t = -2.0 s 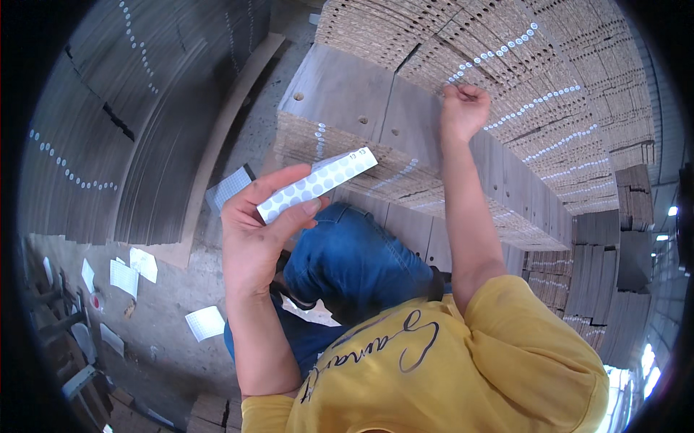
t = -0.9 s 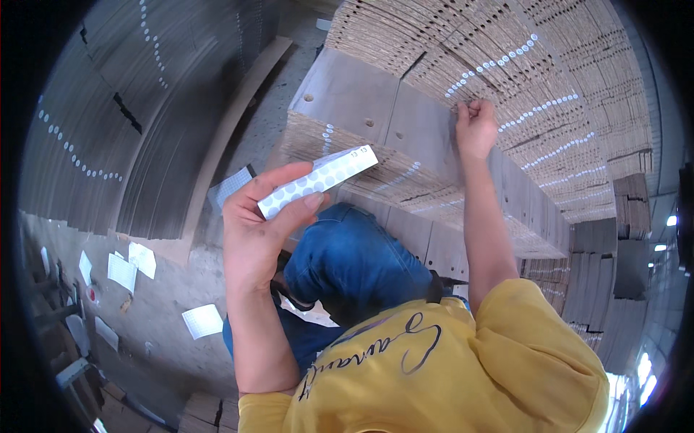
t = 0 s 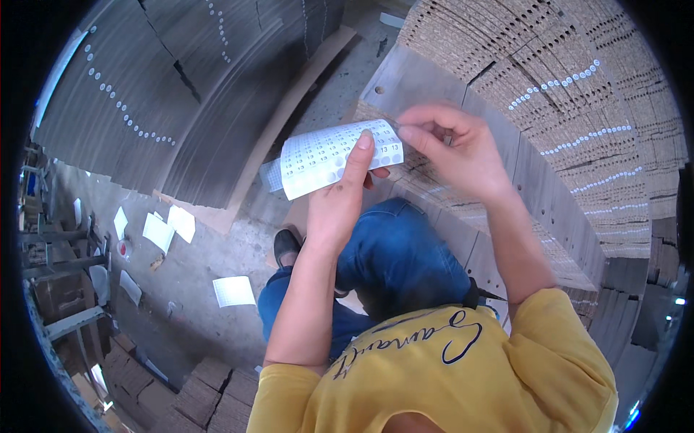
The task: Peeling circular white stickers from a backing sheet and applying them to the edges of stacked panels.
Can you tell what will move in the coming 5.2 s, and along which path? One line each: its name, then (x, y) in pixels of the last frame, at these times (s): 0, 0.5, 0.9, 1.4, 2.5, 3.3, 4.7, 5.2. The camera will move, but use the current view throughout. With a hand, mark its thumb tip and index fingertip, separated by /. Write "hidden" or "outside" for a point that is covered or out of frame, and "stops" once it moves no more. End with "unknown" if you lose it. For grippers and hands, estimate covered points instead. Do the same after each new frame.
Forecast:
white sticker backing sheet: (334, 157) (340, 154) (336, 154) (335, 161) (336, 161) (330, 166) (371, 157) (411, 177)
left hand: (368, 139)/(378, 146) (377, 144)/(379, 149) (367, 140)/(370, 153) (364, 143)/(368, 156) (366, 142)/(373, 158) (361, 144)/(369, 160) (349, 154)/(343, 139) (367, 182)/(364, 160)
right hand: (413, 121)/(399, 128) (405, 165)/(408, 157) (503, 115)/(504, 113) (505, 113)/(509, 115) (505, 113)/(513, 111) (505, 110)/(515, 113) (394, 130)/(386, 116) (461, 134)/(443, 139)

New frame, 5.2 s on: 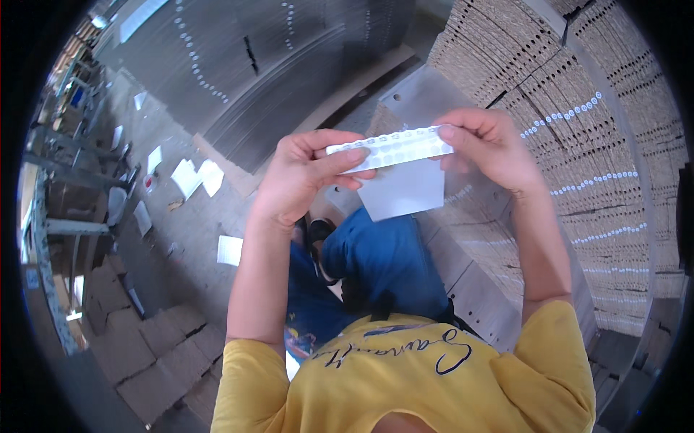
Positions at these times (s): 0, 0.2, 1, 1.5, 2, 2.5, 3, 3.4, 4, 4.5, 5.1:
white sticker backing sheet: (395, 158) (443, 172) (467, 228) (455, 200) (381, 182) stops
left hand: (358, 151)/(363, 138) (408, 167)/(408, 153) (475, 234)/(481, 199) (426, 206)/(432, 180) (360, 179)/(367, 163) stops
right hand: (442, 133)/(429, 136) (498, 151)/(491, 142) (488, 228)/(479, 218) (454, 81)/(453, 89) (465, 80)/(470, 81) (460, 77)/(459, 74) (467, 76)/(460, 74) (456, 65)/(446, 61) (465, 72)/(446, 70) (450, 57)/(442, 53) (470, 68)/(459, 67)

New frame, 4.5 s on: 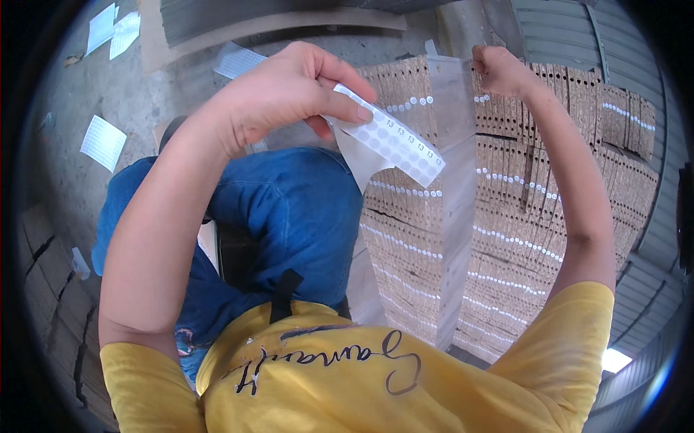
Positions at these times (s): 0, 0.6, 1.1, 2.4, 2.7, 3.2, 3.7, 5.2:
small round white sticker: hidden hidden hidden hidden hidden (475, 88) (386, 90) (390, 104)
left hand: (367, 119)/(371, 103) (370, 115)/(374, 101) (369, 116)/(372, 102) (370, 116)/(376, 103) (366, 116)/(373, 102) (377, 110)/(379, 104) (383, 99)/(379, 85) (376, 107)/(376, 102)
right hand: (489, 73)/(485, 64) (495, 95)/(487, 85) (481, 92)/(470, 69) (474, 92)/(469, 75) (490, 83)/(484, 66) (486, 90)/(480, 76) (403, 94)/(406, 70) (421, 95)/(415, 78)

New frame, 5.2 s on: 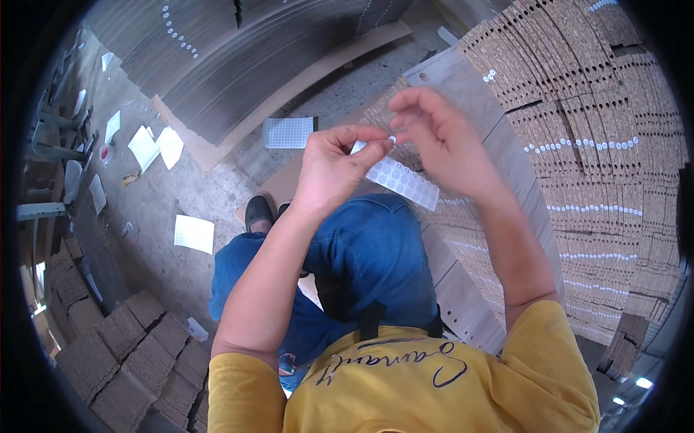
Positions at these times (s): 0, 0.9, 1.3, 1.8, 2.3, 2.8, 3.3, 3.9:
white sticker backing sheet: (397, 178) (397, 181) (398, 180) (397, 187) (394, 184) (398, 173) (393, 166) (378, 165)
left hand: (383, 146)/(384, 140) (385, 151)/(383, 147) (381, 148)/(378, 144) (384, 156)/(384, 147) (375, 152)/(377, 141) (378, 159)/(374, 145) (386, 176)/(388, 151) (383, 176)/(391, 150)
right hand: (410, 119)/(397, 106) (408, 122)/(397, 111) (408, 136)/(404, 125) (413, 148)/(416, 142) (495, 80)/(490, 82) (500, 79)/(508, 88) (439, 134)/(435, 126) (409, 173)/(403, 161)

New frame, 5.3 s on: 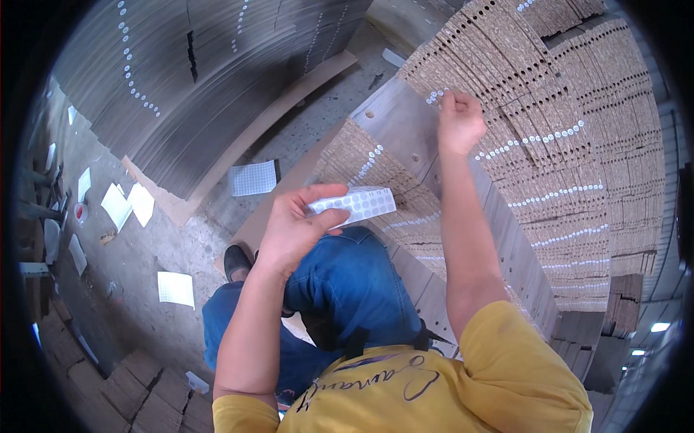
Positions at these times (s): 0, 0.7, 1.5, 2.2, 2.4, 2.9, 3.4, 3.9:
white sticker backing sheet: (354, 205) (360, 211) (360, 212) (362, 214) (362, 215) (364, 213) (366, 212) (359, 177)
left hand: (345, 215)/(345, 194) (351, 218)/(354, 199) (348, 218)/(352, 202) (350, 220)/(354, 205) (350, 220)/(354, 205) (353, 218)/(356, 205) (358, 210)/(357, 203) (352, 186)/(345, 167)
right hand: (451, 94)/(455, 96) (453, 95)/(461, 94) (460, 93)/(461, 92) (457, 91)/(471, 93) (463, 96)/(474, 94) (466, 106)/(472, 96) (462, 112)/(456, 102) (458, 107)/(457, 93)

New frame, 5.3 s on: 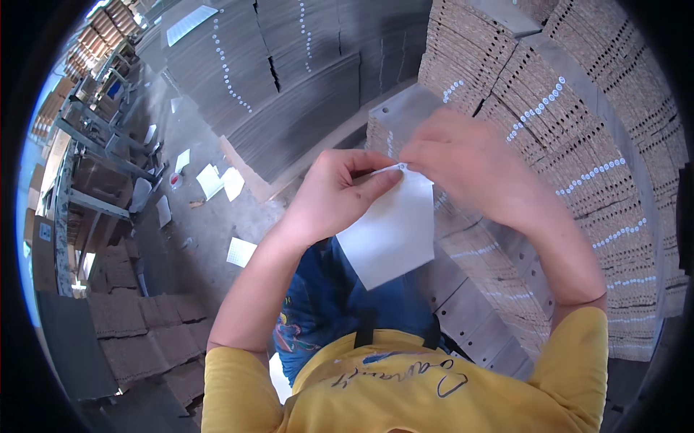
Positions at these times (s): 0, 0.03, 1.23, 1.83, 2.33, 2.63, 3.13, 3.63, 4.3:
white sticker backing sheet: (388, 222) (386, 220) (381, 209) (380, 207) stops
left hand: (397, 177)/(398, 173) (399, 177)/(400, 173) (384, 168)/(391, 173) (386, 166)/(392, 172) (381, 164)/(389, 170) stops
right hand: (433, 166)/(422, 156) (431, 169)/(419, 161) (482, 6)/(487, 7) (485, 7)/(487, 1) (470, 3)/outside (472, 2)/outside outside (466, 7)/(452, 6) (463, 13)/(447, 12)

